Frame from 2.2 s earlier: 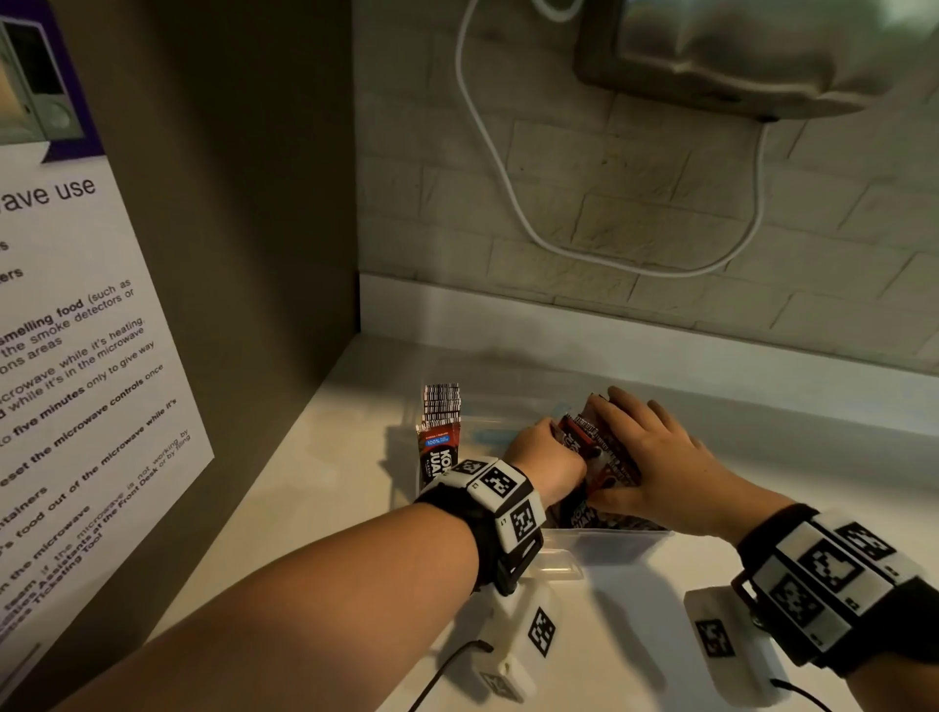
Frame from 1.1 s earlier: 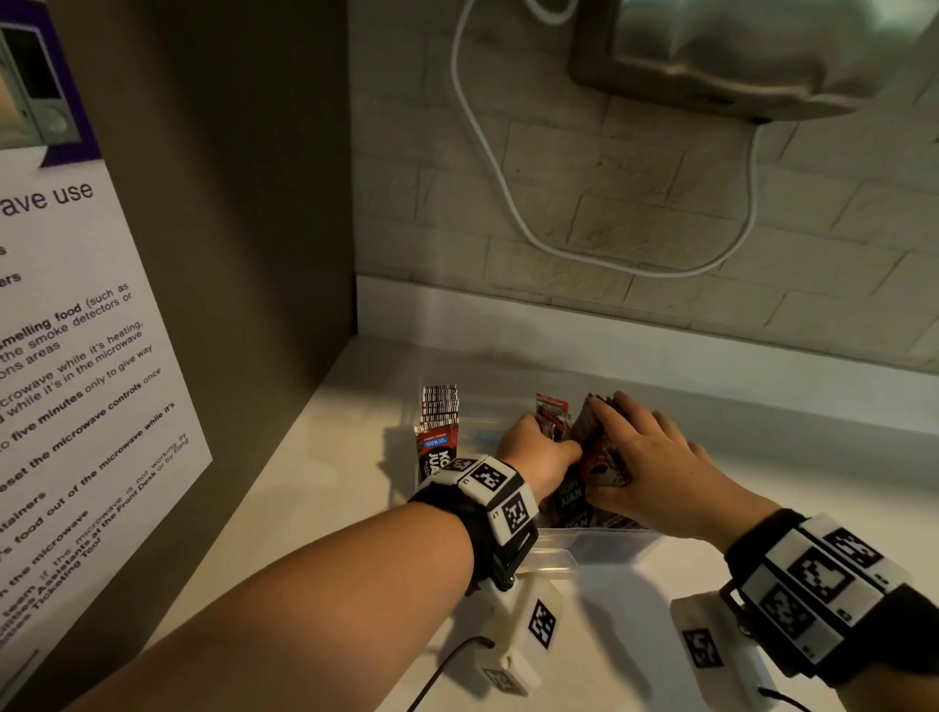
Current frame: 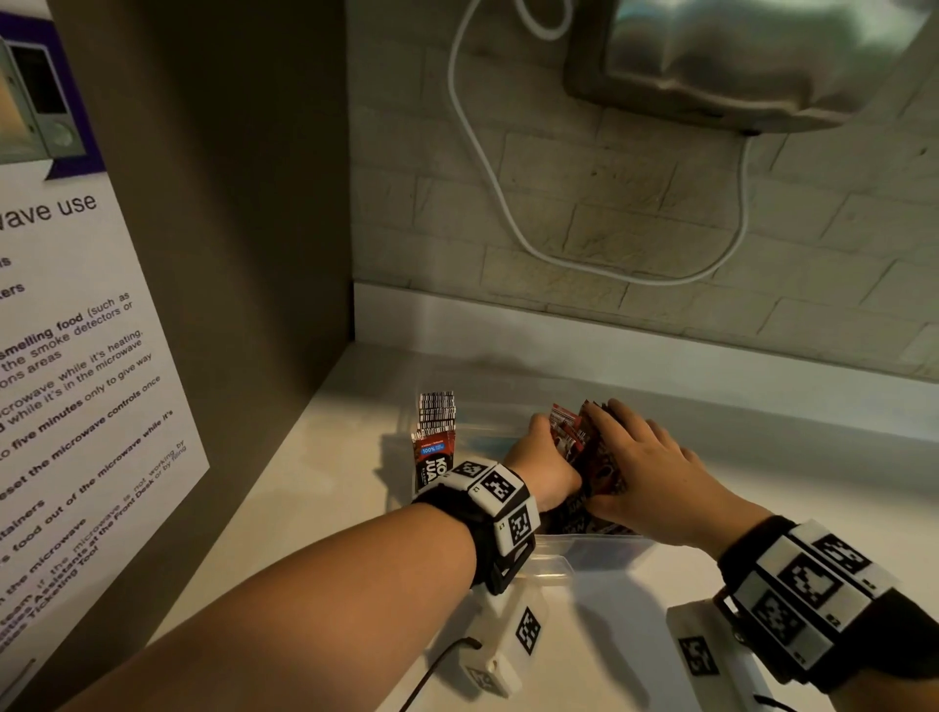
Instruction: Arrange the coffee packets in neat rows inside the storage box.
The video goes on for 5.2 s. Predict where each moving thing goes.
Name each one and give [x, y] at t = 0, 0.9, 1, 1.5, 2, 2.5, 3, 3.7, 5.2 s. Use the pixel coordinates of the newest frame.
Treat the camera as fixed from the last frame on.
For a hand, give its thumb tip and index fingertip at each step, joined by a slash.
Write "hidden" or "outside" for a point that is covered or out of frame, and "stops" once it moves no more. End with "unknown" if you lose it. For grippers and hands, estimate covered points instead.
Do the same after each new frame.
bunch of red coffee packets: [568, 440] [564, 436] [554, 431] [572, 442] [566, 440] [563, 437] [522, 412] [445, 414] [392, 463]
Kopi Juan coffee packet: hidden hidden hidden hidden hidden hidden hidden [467, 419] [442, 478]
left hand: [577, 476]/[557, 427] [567, 446]/[558, 422] [566, 444]/[553, 421] [607, 463]/[598, 441] [594, 461]/[583, 436] [584, 454]/[575, 429] [558, 391]/[554, 395] [488, 405]/[500, 394] [422, 428]/[442, 430]
right hand: [578, 496]/[587, 395] [583, 494]/[595, 391] [583, 494]/[595, 391] [584, 483]/[604, 388] [580, 498]/[599, 388] [582, 492]/[602, 381] [530, 463]/[571, 411] [460, 446]/[455, 411] [449, 475]/[462, 477]

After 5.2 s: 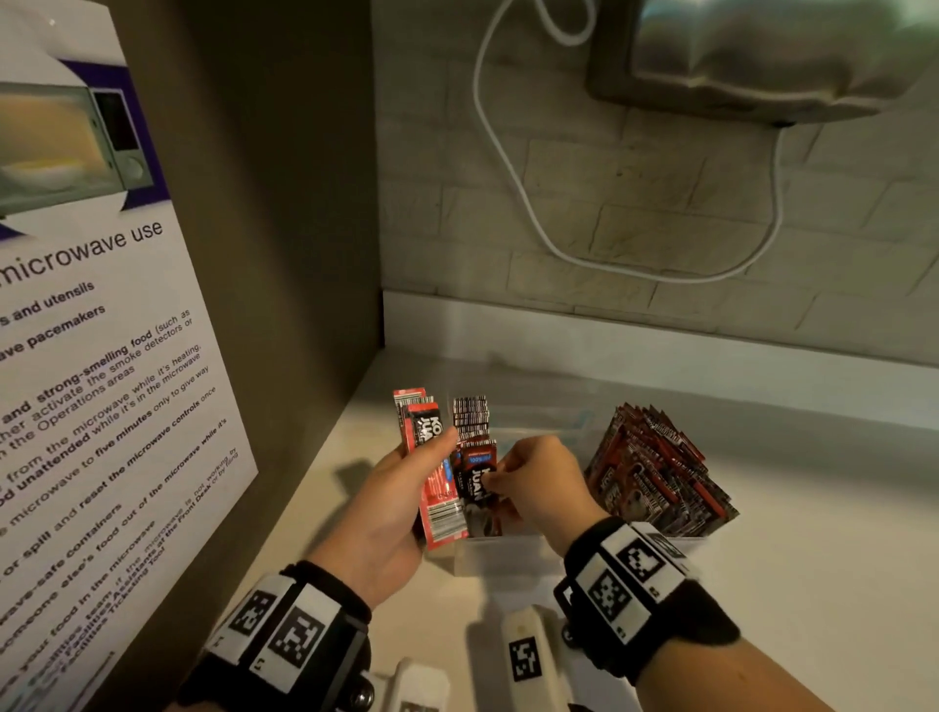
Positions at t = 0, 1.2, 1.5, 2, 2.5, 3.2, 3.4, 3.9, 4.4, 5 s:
bunch of red coffee packets: [430, 467] [416, 445] [383, 431] [439, 441] [435, 447] [388, 451] [425, 464] [455, 457] [380, 431] [443, 454]
Kopi Juan coffee packet: hidden hidden hidden [477, 456] [511, 433] [503, 476] [475, 488] [476, 496] [477, 504] [477, 504]
left hand: [459, 432]/[478, 434] [447, 410]/[452, 413] [411, 394]/[411, 402] [499, 441]/[486, 418] [497, 462]/[479, 448] [424, 416]/[426, 420] [464, 434]/[477, 435] [486, 429]/[490, 427] [420, 400]/[425, 413] [519, 488]/[502, 450]
right hand: [483, 478]/[497, 481] [460, 507]/[475, 463] [505, 426]/[500, 387] [488, 413]/[497, 419] [533, 380]/[518, 362] [516, 479]/[506, 474] [486, 501]/[497, 478] [451, 507]/[462, 467] [488, 476]/[508, 424] [521, 399]/[524, 409]

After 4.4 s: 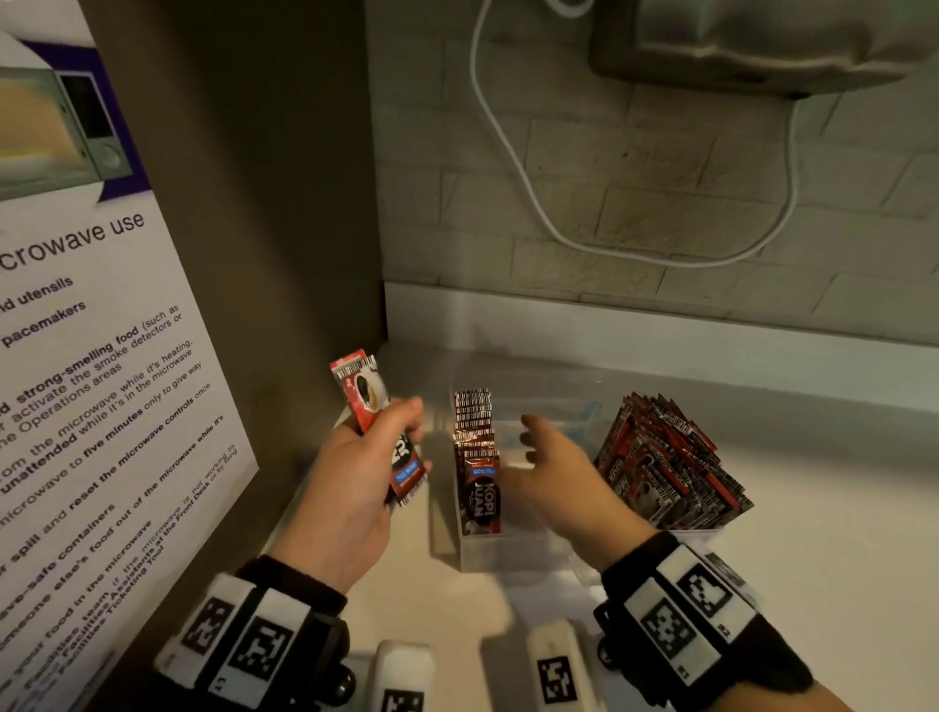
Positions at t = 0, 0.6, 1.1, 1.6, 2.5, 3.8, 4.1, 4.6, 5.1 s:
bunch of red coffee packets: [380, 426] [443, 448] [439, 416] [424, 467] [425, 459] [424, 426] [402, 472] [445, 488] [390, 471]
Kopi Juan coffee packet: hidden [503, 453] [512, 459] [488, 488] [479, 492] [472, 496] [472, 496] hidden hidden
Kopi Juan coffee packet: hidden hidden hidden hidden hidden [506, 439] [494, 476] [481, 493] [484, 494]
left hand: [420, 393]/[425, 406] [522, 483]/[504, 443] [496, 415]/[481, 411] [454, 428]/[465, 452] [461, 425]/[476, 430] [466, 404]/[468, 408] [432, 430]/[448, 433] [471, 450]/[487, 448] [423, 432]/[431, 425]
right hand: [492, 469]/[512, 416] [524, 390]/[526, 400] [511, 473]/[515, 459] [498, 497]/[513, 482] [467, 523]/[475, 477] [512, 464]/[520, 465] [494, 502]/[496, 491] [445, 525]/[460, 475] [474, 520]/[483, 456]

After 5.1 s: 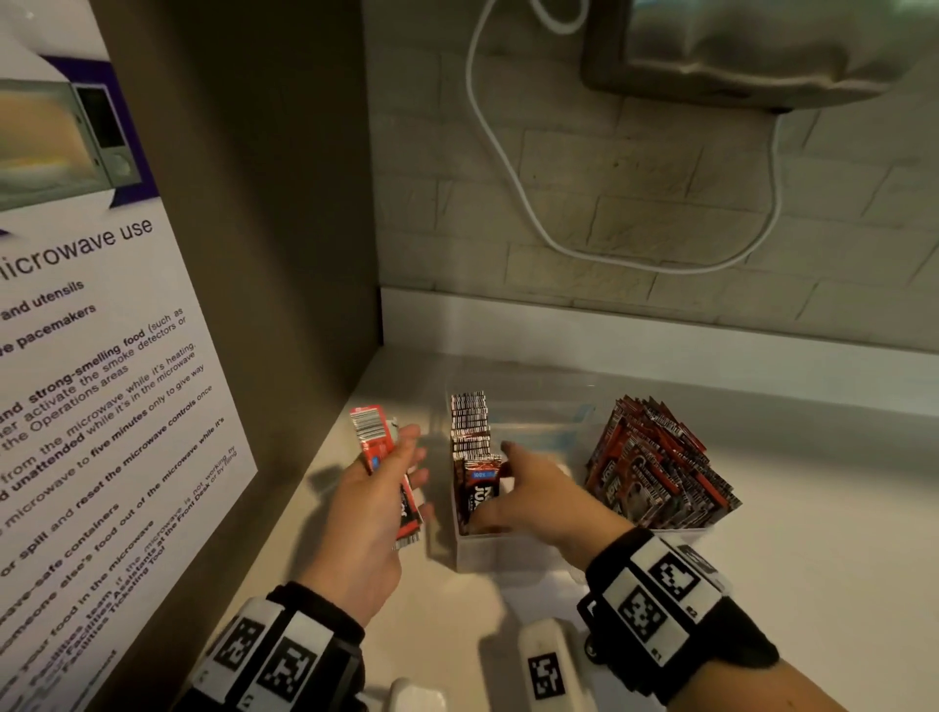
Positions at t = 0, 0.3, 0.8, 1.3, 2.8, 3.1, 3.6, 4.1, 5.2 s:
bunch of red coffee packets: [387, 473] [415, 468] [409, 463] [414, 433] [406, 477] [391, 455] [400, 443] [401, 438] [493, 446]
Kopi Juan coffee packet: hidden hidden [502, 458] [506, 467] [477, 495] [476, 499] [476, 499] [476, 499] hidden
Kopi Juan coffee packet: hidden hidden hidden hidden hidden [415, 468] [483, 438] [506, 456] [479, 504]
left hand: [420, 434]/[428, 428] [444, 437]/[459, 445] [470, 448]/[459, 436] [453, 396]/[458, 419] [425, 426]/[435, 451] [426, 417]/[439, 419] [471, 465]/[461, 442] [399, 398]/[443, 427] [482, 462]/[478, 440]
right hand: [470, 521]/[479, 459] [509, 427]/[513, 402] [523, 478]/[531, 471] [505, 476]/[501, 461] [464, 525]/[466, 483] [493, 431]/[514, 396] [535, 417]/[541, 420] [510, 455]/[496, 448] [526, 411]/[530, 410]

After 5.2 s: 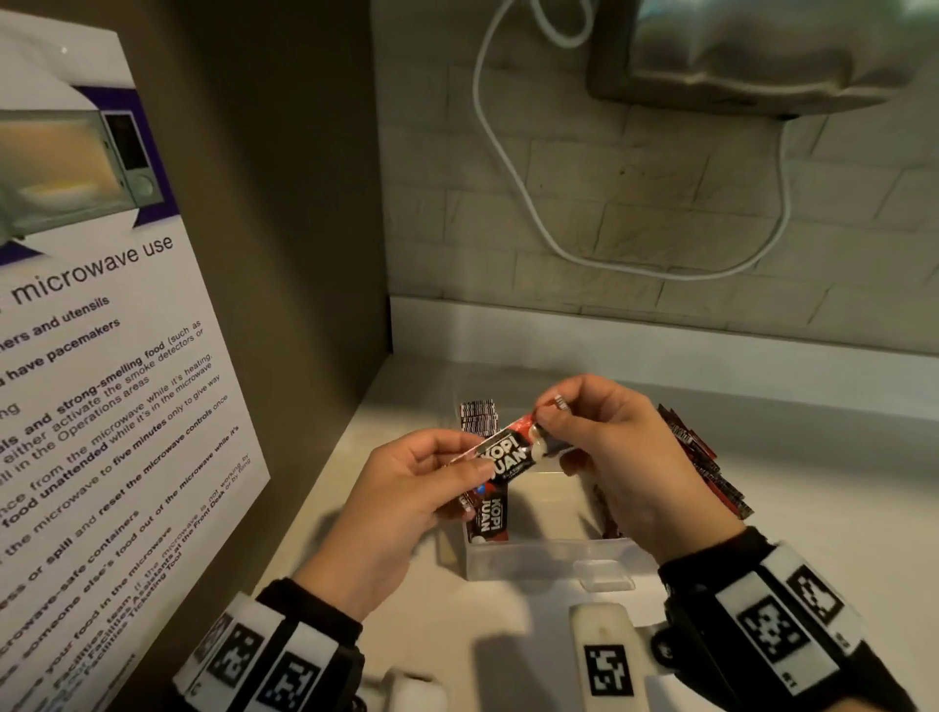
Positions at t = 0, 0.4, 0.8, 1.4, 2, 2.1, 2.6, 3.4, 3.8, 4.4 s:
bunch of red coffee packets: [502, 454] [510, 451] [484, 496] [478, 487] [484, 500] [484, 506] [484, 496] stops
left hand: [491, 471]/[487, 448] [508, 436]/[473, 396] [491, 496]/[490, 435] [467, 505]/[471, 424] [470, 515]/[460, 418] [471, 481]/[452, 393] [694, 540]/[600, 427] [648, 490]/[641, 448] [641, 468]/[657, 444] [623, 473]/[633, 445]
right hand: [534, 419]/[539, 419] [509, 475]/[526, 472] [488, 524]/[512, 491] [446, 529]/[465, 472] [480, 524]/[487, 495] [495, 496]/[518, 445] [669, 519]/[658, 381] [631, 504]/[630, 404] [632, 468]/[629, 408] [649, 489]/[623, 400]

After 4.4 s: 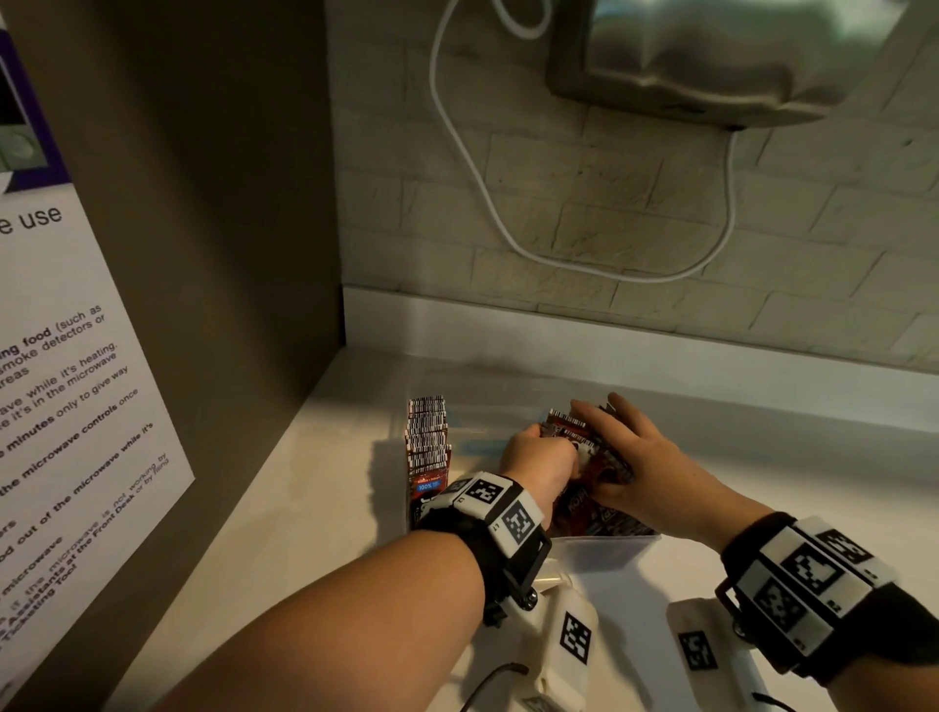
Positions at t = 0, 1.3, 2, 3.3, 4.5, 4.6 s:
thick bunch of red coffee packets: [566, 443] [542, 422] [520, 415] [466, 415] [316, 395] [313, 411]
Kopi Juan coffee packet: hidden hidden hidden [558, 391] [513, 355] [503, 394]
left hand: [569, 471]/[580, 443] [546, 434]/[550, 406] [547, 366]/[510, 357] [505, 406]/[519, 408] [362, 368]/[349, 364] [358, 386]/[345, 380]
right hand: [594, 487]/[572, 399] [597, 437]/[605, 386] [505, 508]/[521, 385] [558, 397]/[556, 386] [541, 328]/[550, 303] [515, 363]/[523, 351]

